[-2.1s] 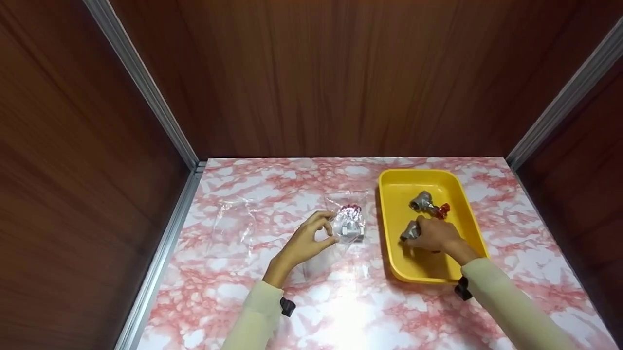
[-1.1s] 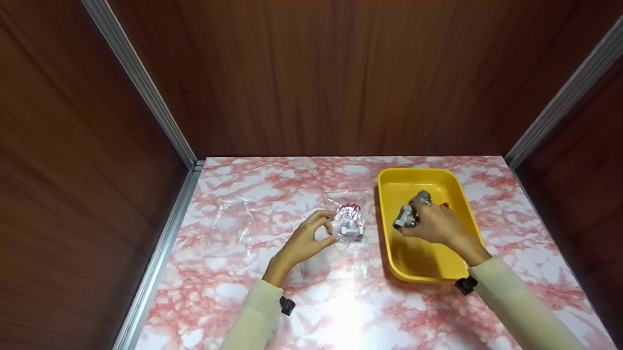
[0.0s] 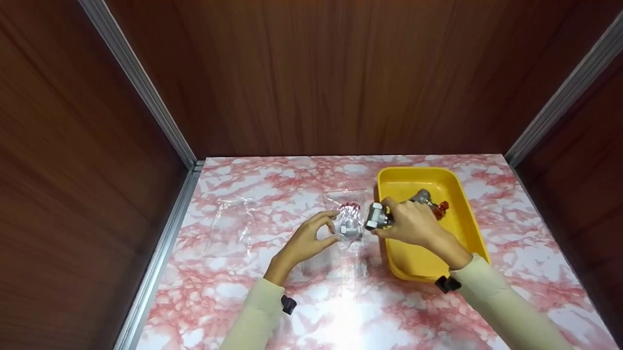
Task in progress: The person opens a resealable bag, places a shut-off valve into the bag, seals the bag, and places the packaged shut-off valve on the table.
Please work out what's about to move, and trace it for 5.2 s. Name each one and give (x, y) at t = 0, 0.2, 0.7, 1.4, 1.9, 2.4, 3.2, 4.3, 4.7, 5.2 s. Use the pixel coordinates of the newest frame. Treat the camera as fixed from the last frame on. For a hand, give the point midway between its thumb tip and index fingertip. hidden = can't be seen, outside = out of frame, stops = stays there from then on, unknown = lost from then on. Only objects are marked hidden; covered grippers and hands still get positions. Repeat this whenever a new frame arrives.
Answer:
metal shut-off valve with red handwheel: (380, 217) (373, 218) (359, 222) (354, 229) (353, 236) (353, 238) (350, 239) stops
clear resealable plastic bag: (339, 243) (339, 244) (341, 244) (345, 248) (345, 250) stops
left hand: (342, 234) (342, 234) (344, 235) (348, 238) (350, 242) (351, 242) (349, 246) (351, 244) (352, 228) (345, 221)
right hand: (384, 218) (377, 218) (365, 223) (359, 231) (359, 237) (355, 238) stops

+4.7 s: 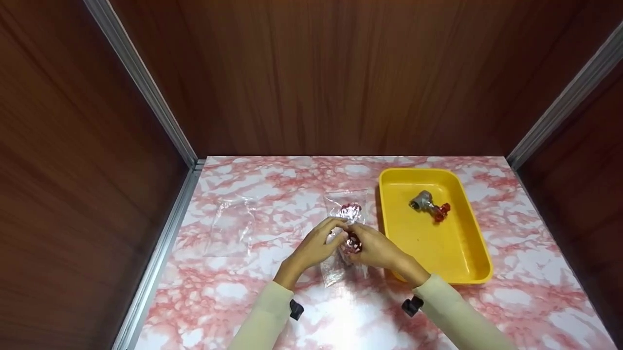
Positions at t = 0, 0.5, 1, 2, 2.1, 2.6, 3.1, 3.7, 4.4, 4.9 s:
clear resealable plastic bag: (342, 256) (345, 254) (345, 255) (345, 253) (344, 253) (344, 249) (344, 245) (345, 239) stops
left hand: (354, 230) (347, 222) (344, 225) (337, 224) (336, 223) (332, 220) (331, 217) (332, 219) (333, 215) (332, 220)
right hand: (352, 239) (352, 238) (358, 240) (367, 236) (367, 235) (371, 221) stops

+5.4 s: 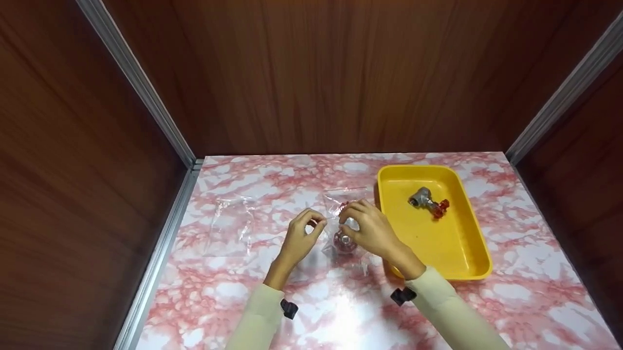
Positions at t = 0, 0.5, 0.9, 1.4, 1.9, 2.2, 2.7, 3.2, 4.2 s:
right hand: (346, 221) (340, 213) (333, 214) (332, 216) (333, 215) (337, 216) (339, 215) (344, 216) (348, 217)

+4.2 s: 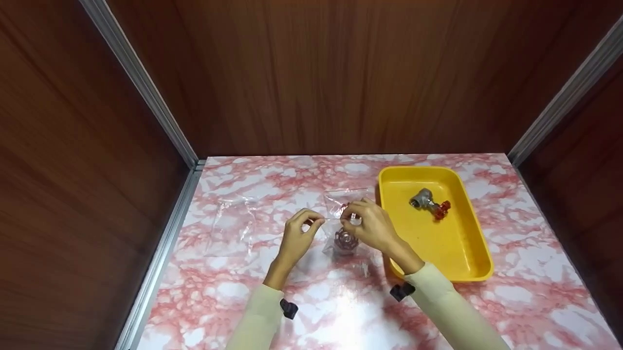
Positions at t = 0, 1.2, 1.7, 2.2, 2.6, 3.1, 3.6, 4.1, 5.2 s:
right hand: (348, 218) (357, 218) (358, 218) (362, 219) (363, 218) (369, 218) (369, 218) stops

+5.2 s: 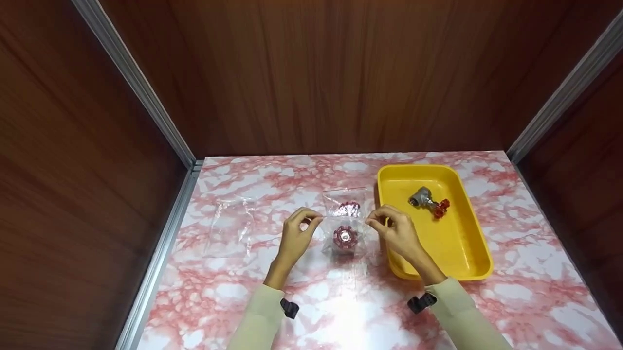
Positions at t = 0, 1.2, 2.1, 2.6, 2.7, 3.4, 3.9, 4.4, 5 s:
metal shut-off valve with red handwheel: (345, 238) (345, 238) (345, 237) (344, 237) (344, 237) (335, 237) (325, 232) (315, 230) (308, 227)
clear resealable plastic bag: (344, 235) (346, 236) (346, 235) (344, 233) (344, 233) (336, 231) (325, 224) (314, 220) (307, 217)
left hand: (328, 215) (328, 214) (340, 233) (344, 234) (344, 234) (334, 231) (323, 222) (314, 217) (307, 210)
right hand: (373, 218) (363, 232) (360, 234) (358, 232) (356, 232) (345, 230) (337, 222) (328, 218) (323, 215)

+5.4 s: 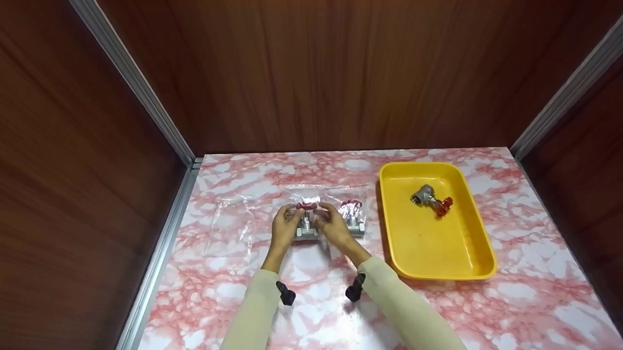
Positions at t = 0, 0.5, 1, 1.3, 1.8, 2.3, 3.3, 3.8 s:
left hand: (305, 204) (304, 205) (304, 208) (304, 207) (300, 205) (291, 212) (252, 217) (229, 225)
right hand: (321, 209) (322, 209) (323, 208) (323, 208) (323, 210) (325, 212) (287, 235) (278, 237)

